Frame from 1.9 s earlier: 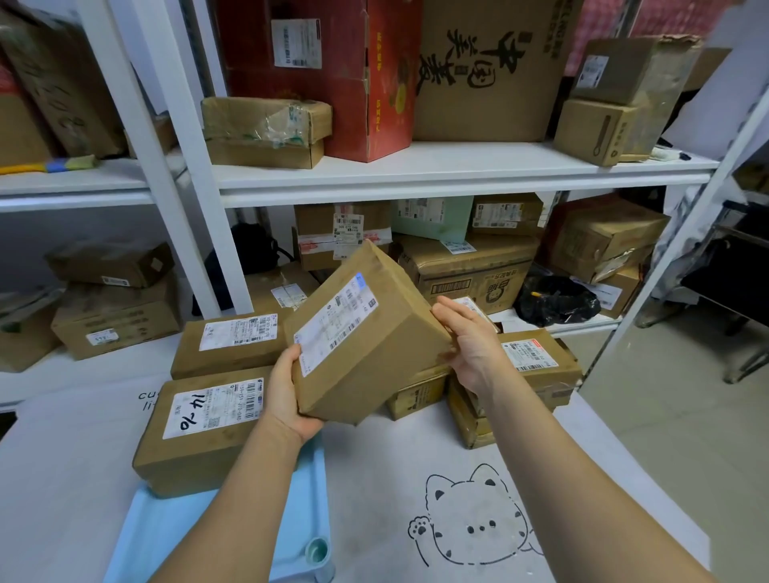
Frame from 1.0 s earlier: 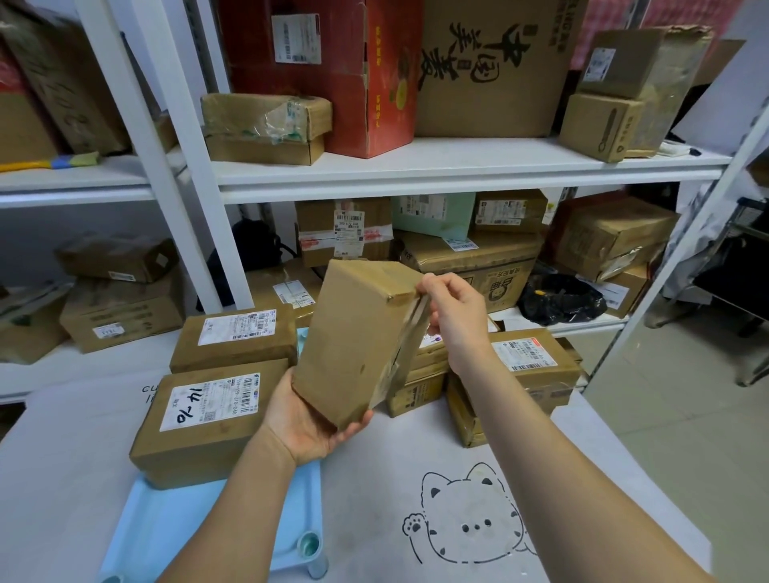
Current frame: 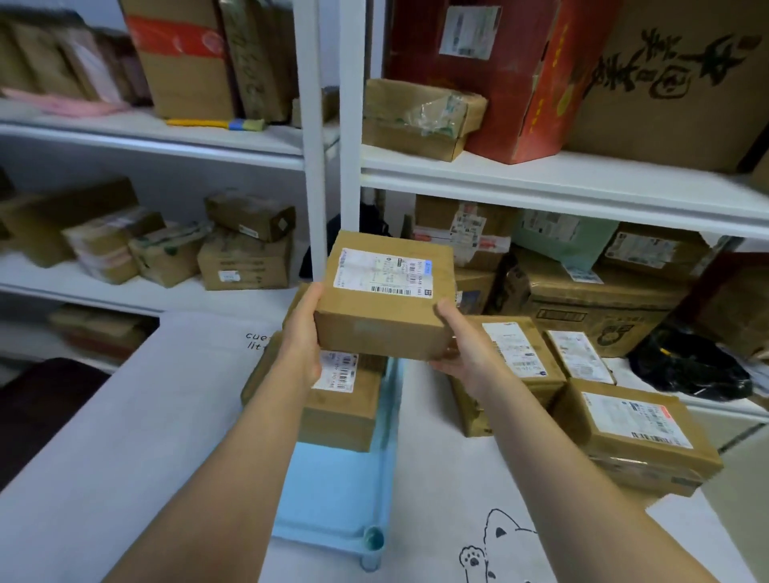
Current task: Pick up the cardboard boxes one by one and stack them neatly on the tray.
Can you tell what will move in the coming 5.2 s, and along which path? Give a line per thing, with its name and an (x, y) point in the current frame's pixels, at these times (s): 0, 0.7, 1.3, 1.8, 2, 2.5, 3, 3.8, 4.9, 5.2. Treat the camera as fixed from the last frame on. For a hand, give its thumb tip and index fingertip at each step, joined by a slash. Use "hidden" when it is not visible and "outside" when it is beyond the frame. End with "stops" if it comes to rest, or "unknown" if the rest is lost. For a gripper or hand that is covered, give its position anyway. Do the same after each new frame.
cardboard box with blue-marked white label: (386, 296) (328, 279) (330, 283) (322, 280) stops
worn cardboard box with purple-logo label: (512, 355) (512, 355) (512, 355) (512, 355) (512, 355) (512, 355) (491, 348) (466, 337) (483, 326) (482, 339)
left hand: (324, 282)/(341, 291) (272, 266)/(281, 287) (273, 269)/(279, 284) (297, 298)/(304, 310) (361, 307)/(366, 320) (456, 354)/(451, 367) (467, 353)/(475, 374) (423, 310)/(442, 344) (424, 280)/(440, 284) (456, 313)/(446, 298)
right hand: (434, 302)/(436, 317) (369, 275)/(372, 294) (368, 278)/(372, 297) (407, 300)/(396, 317) (452, 325)/(444, 337) (535, 356)/(529, 361) (536, 346)/(533, 341) (534, 319)/(528, 304) (526, 347)/(491, 347) (510, 380)/(493, 369)

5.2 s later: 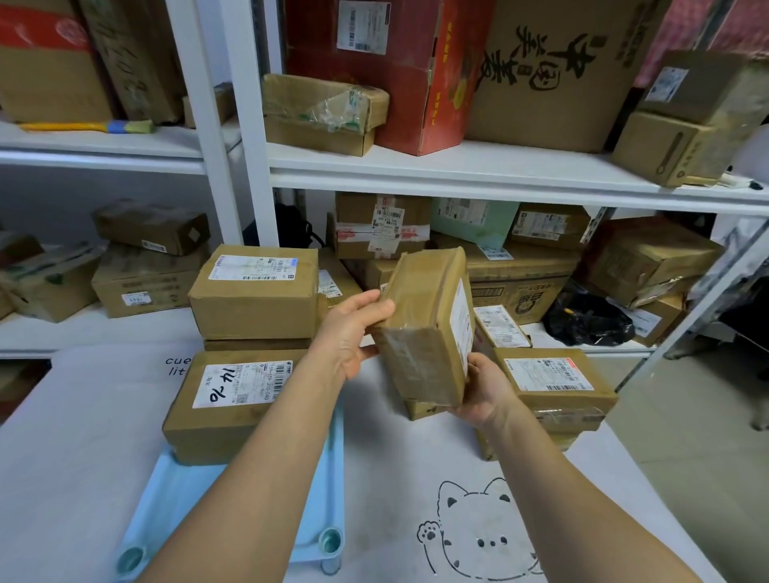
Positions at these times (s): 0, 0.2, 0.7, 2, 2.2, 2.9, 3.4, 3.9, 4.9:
worn cardboard box with purple-logo label: (424, 327) (432, 332) (424, 335) (413, 341) (414, 342) (421, 341) (391, 313) (330, 332) (232, 366)
left hand: (396, 306)/(385, 292) (402, 337)/(401, 312) (364, 346)/(365, 320) (356, 362)/(336, 329) (347, 360)/(336, 326) (402, 376)/(357, 332) (393, 360)/(382, 350) (232, 342)/(241, 344) (172, 349)/(192, 358)
right hand: (454, 362)/(438, 354) (455, 367)/(440, 360) (463, 347)/(460, 326) (475, 307)/(466, 308) (473, 325)/(464, 314) (479, 295)/(473, 323) (443, 330)/(433, 324) (370, 334)/(366, 334) (278, 333)/(283, 352)

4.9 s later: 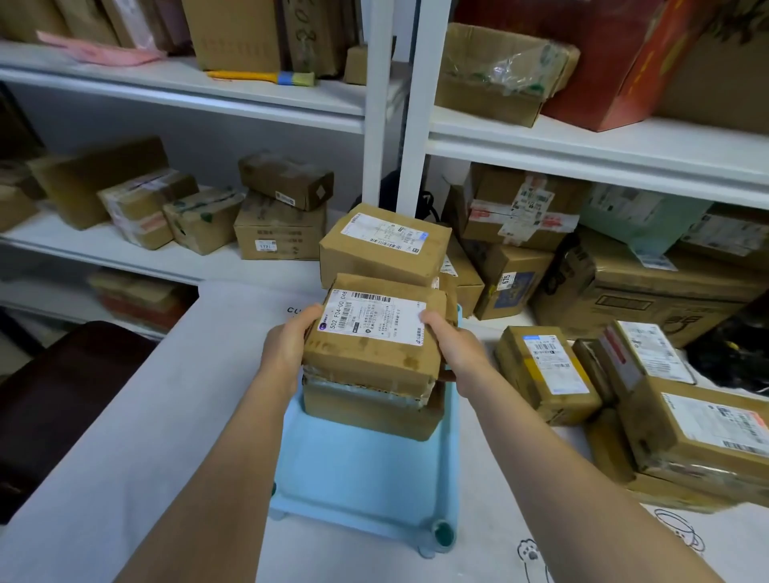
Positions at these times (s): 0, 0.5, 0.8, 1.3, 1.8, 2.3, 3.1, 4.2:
cardboard box with blue-marked white label: (384, 249) (381, 248) (400, 247) (392, 247) stops
cardboard box with yellow tape: (547, 374) (547, 374) (547, 374) (547, 374) (547, 374) (551, 368) (546, 363) (562, 406)
left hand: (322, 308)/(335, 319) (368, 258)/(329, 245) (368, 269)/(346, 257) (362, 237)/(326, 227) (525, 299)/(533, 301) (505, 379)/(505, 380) (485, 377)/(488, 389) (518, 349)/(509, 360)
right hand: (420, 311)/(418, 331) (431, 280)/(446, 267) (441, 276)/(451, 266) (464, 274)/(459, 283) (559, 367)/(580, 365) (537, 390)/(592, 379) (602, 378)/(563, 383) (620, 415)/(582, 406)

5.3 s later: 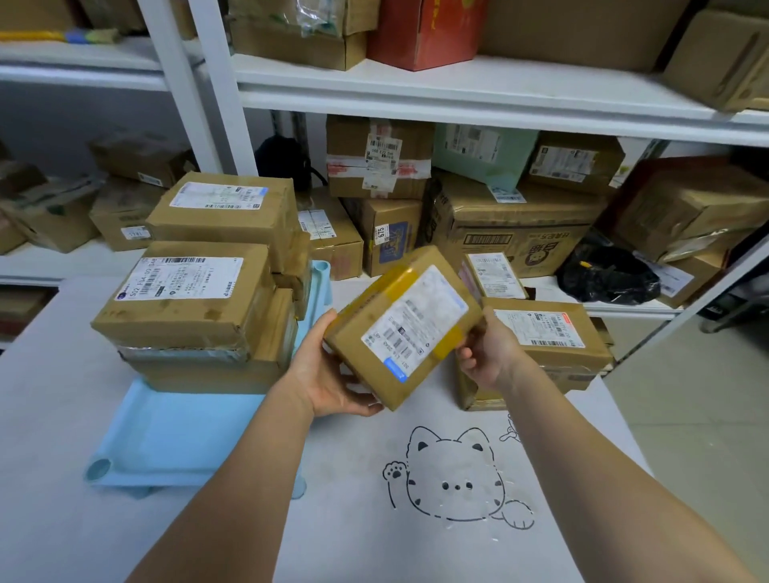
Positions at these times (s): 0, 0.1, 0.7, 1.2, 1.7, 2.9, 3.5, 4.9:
cardboard box with yellow tape: (404, 327) (399, 319) (407, 320) (404, 292) (399, 288) (374, 328) (395, 365) (202, 412)
left hand: (344, 309)/(376, 338) (341, 316)/(380, 338) (328, 295)/(387, 343) (356, 292)/(332, 283) (415, 318)/(349, 249) (320, 312)/(345, 300) (342, 367)/(326, 353) (122, 469)/(130, 436)
right hand: (483, 306)/(459, 326) (487, 295)/(456, 320) (464, 288)/(440, 315) (458, 296)/(420, 325) (453, 293)/(409, 325) (456, 310)/(404, 343) (460, 351)/(439, 315) (234, 416)/(236, 400)

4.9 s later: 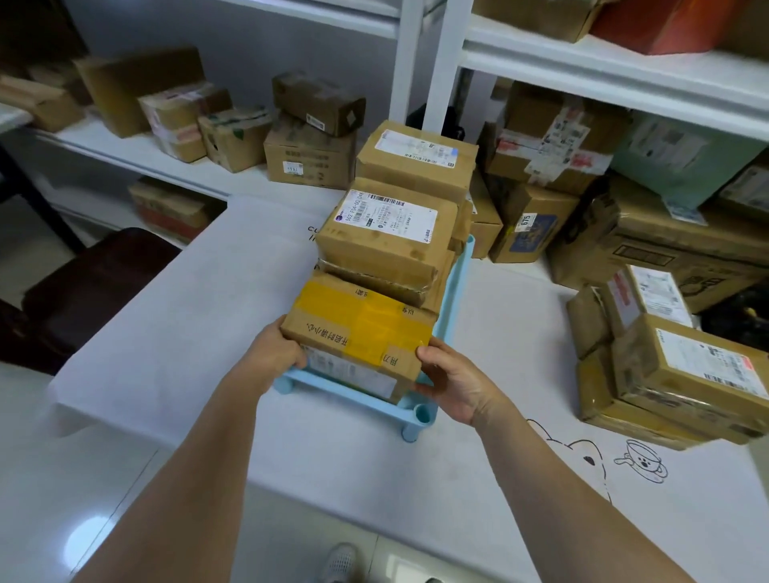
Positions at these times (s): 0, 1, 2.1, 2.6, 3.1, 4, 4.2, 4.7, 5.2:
cardboard box with yellow tape: (358, 337) (328, 330) stops
clear-taped printed box with red-marked label: (697, 379) (697, 379) (692, 378) (690, 353) (624, 319) (578, 315) (564, 299) (553, 292) (555, 298)
left hand: (299, 360)/(308, 337) (395, 418)/(394, 435) (657, 384)/(666, 379) (637, 345)/(641, 318) (656, 317)/(598, 263) (612, 288)/(545, 240) (560, 260)/(544, 271) (521, 254)/(524, 291) (519, 251)/(496, 287)
right hand: (407, 347)/(401, 335) (464, 345)/(456, 343) outside outside (687, 369)/(671, 358) (596, 371)/(586, 376) (618, 358)/(613, 373) (617, 346)/(682, 287) (585, 349)/(635, 265)

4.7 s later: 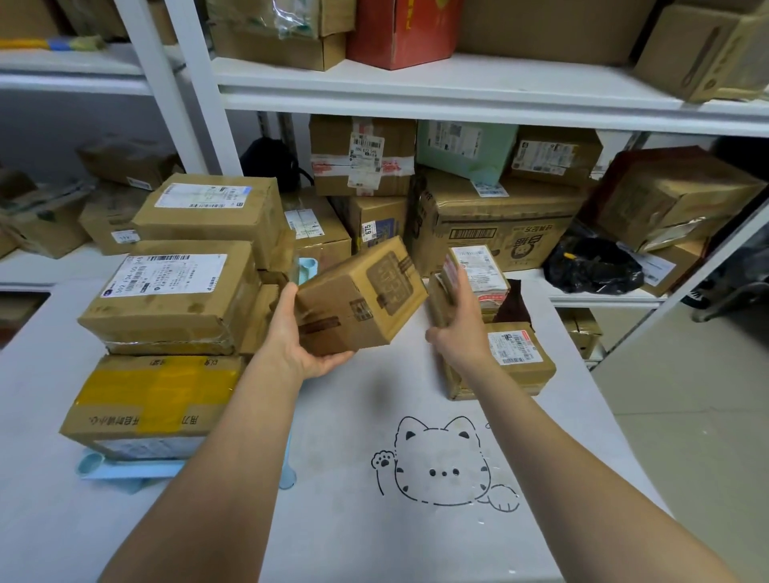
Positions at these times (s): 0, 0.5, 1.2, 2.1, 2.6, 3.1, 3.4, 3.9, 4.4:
clear-taped printed box with red-marked label: (359, 299) (361, 305) (401, 292) (383, 276) (279, 177) (228, 177) (224, 184) (222, 180) (189, 171)
left hand: (307, 276)/(331, 307) (303, 274)/(314, 310) (310, 275)/(337, 282) (329, 228)/(329, 250) (184, 134)/(196, 169) (114, 137)/(130, 173) (105, 147)/(113, 179) (108, 148)/(110, 179) (260, 172)/(266, 178)
right hand: (425, 331)/(458, 262) (397, 344)/(411, 256) (466, 285)/(435, 298) (443, 270)/(433, 287) (321, 164)/(313, 175) (233, 146)/(241, 171) (230, 156)/(246, 181) (218, 153)/(253, 183) (343, 227)/(340, 233)

